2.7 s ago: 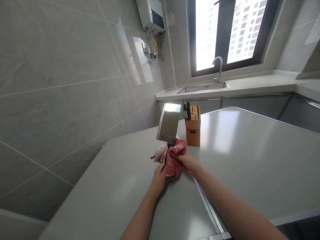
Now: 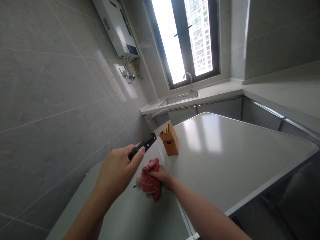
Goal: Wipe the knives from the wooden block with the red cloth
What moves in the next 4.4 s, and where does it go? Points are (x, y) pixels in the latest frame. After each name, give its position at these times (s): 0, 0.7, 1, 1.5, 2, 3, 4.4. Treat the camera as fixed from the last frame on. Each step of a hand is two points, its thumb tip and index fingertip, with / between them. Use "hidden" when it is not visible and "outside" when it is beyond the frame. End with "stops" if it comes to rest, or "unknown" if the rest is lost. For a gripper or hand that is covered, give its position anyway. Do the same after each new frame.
cleaver with black handle: (155, 135) (156, 133) (156, 134) (156, 134) (157, 130) (158, 115) (167, 125)
left hand: (144, 149)/(137, 163) (144, 151)/(136, 164) (144, 151)/(138, 162) (144, 149)/(137, 162) (142, 133)/(135, 144) (144, 97)/(140, 107) (168, 115)/(161, 120)

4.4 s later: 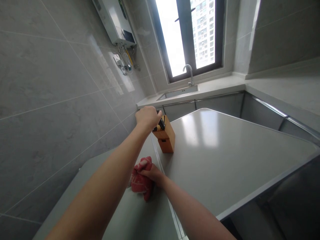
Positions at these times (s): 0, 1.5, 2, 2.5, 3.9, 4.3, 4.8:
cleaver with black handle: (161, 123) (159, 120) (169, 114) stops
red patterned cloth: (142, 179) (142, 179) hidden hidden (143, 173) (145, 174) (161, 177)
left hand: (162, 111)/(155, 116) (158, 133)/(157, 123) (165, 129)/(161, 125) (168, 132)/(155, 121) (128, 170)/(130, 166) (132, 173)/(135, 167) (142, 177)/(144, 170)

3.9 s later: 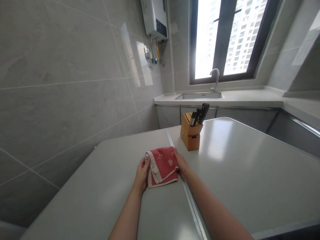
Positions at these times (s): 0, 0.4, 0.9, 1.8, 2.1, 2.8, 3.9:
red patterned cloth: (162, 166) (165, 168) (180, 176) (179, 179) stops
left hand: (151, 160)/(151, 156) (155, 164)/(157, 158) (165, 170)/(167, 164) (164, 175)/(167, 175) (163, 170)/(164, 179) (150, 162)/(154, 164) (146, 160)/(145, 158)
right hand: (173, 149)/(167, 155) (173, 151)/(172, 153) (188, 158)/(187, 162) (187, 160)/(187, 158) (196, 177)/(194, 180) (187, 150)/(188, 158) (199, 156)/(197, 148)

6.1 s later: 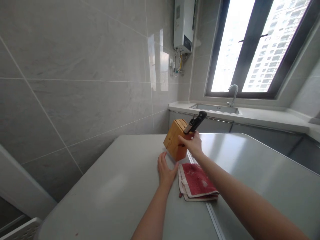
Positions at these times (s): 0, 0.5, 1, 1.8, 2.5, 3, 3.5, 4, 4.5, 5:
cleaver with black handle: (198, 121) (173, 131) (155, 132) (132, 128) (117, 126) (121, 125) stops
red patterned cloth: (197, 181) (197, 181) (197, 181) (197, 181) (197, 181) (197, 181) (203, 181) (187, 164) (149, 171) (119, 177)
wooden knife block: (178, 140) (158, 145) (150, 148) (135, 144) (125, 140) (127, 141) stops
right hand: (181, 137)/(189, 132) (157, 147)/(168, 141) (164, 154)/(170, 143) (233, 165)/(232, 164) (216, 160)/(214, 157) (215, 160)/(212, 157) (215, 160)/(213, 158) (214, 160)/(212, 158) stops

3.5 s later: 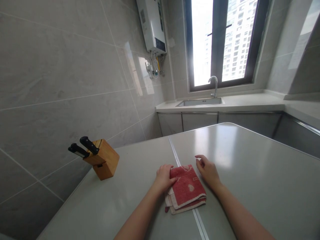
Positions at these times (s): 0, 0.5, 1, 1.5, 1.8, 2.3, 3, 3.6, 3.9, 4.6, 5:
red patterned cloth: (186, 189) (151, 181) (115, 197) (87, 209) (87, 208) (90, 216) stops
left hand: (176, 179)/(174, 170) (145, 173)/(144, 169) unknown
right hand: (198, 160)/(196, 158) (197, 161)/(195, 158) (194, 162)/(193, 159) (195, 162)/(193, 160) (195, 161)/(193, 160) (195, 161)/(195, 166) (195, 162)/(191, 158) (196, 163)/(192, 159) (194, 163)/(192, 160) stops

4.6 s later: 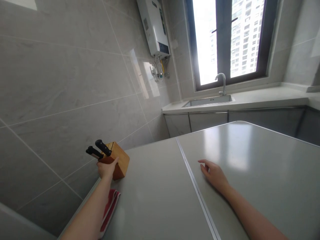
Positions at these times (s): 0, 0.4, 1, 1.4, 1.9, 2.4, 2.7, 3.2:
cleaver with black handle: (103, 147) (103, 148) (141, 131) (172, 127) (185, 126) (193, 127) (195, 127) (202, 127)
wooden knife block: (115, 161) (115, 161) (151, 147) (181, 146) (190, 144) (193, 144) (193, 144) (196, 144)
left hand: (119, 158)/(102, 161) (118, 158)/(101, 162) (152, 146)/(139, 143) (183, 144)/(168, 139) (194, 142)/(179, 139) (201, 142)/(185, 139) (201, 142)/(186, 139) (195, 141)/(190, 141)
right hand: (202, 165)/(199, 163) (202, 165)/(199, 163) (203, 165)/(199, 162) (204, 165)/(200, 162) (205, 165)/(200, 163) (202, 166)/(201, 152) (199, 167)/(202, 150) (201, 165)/(204, 149)

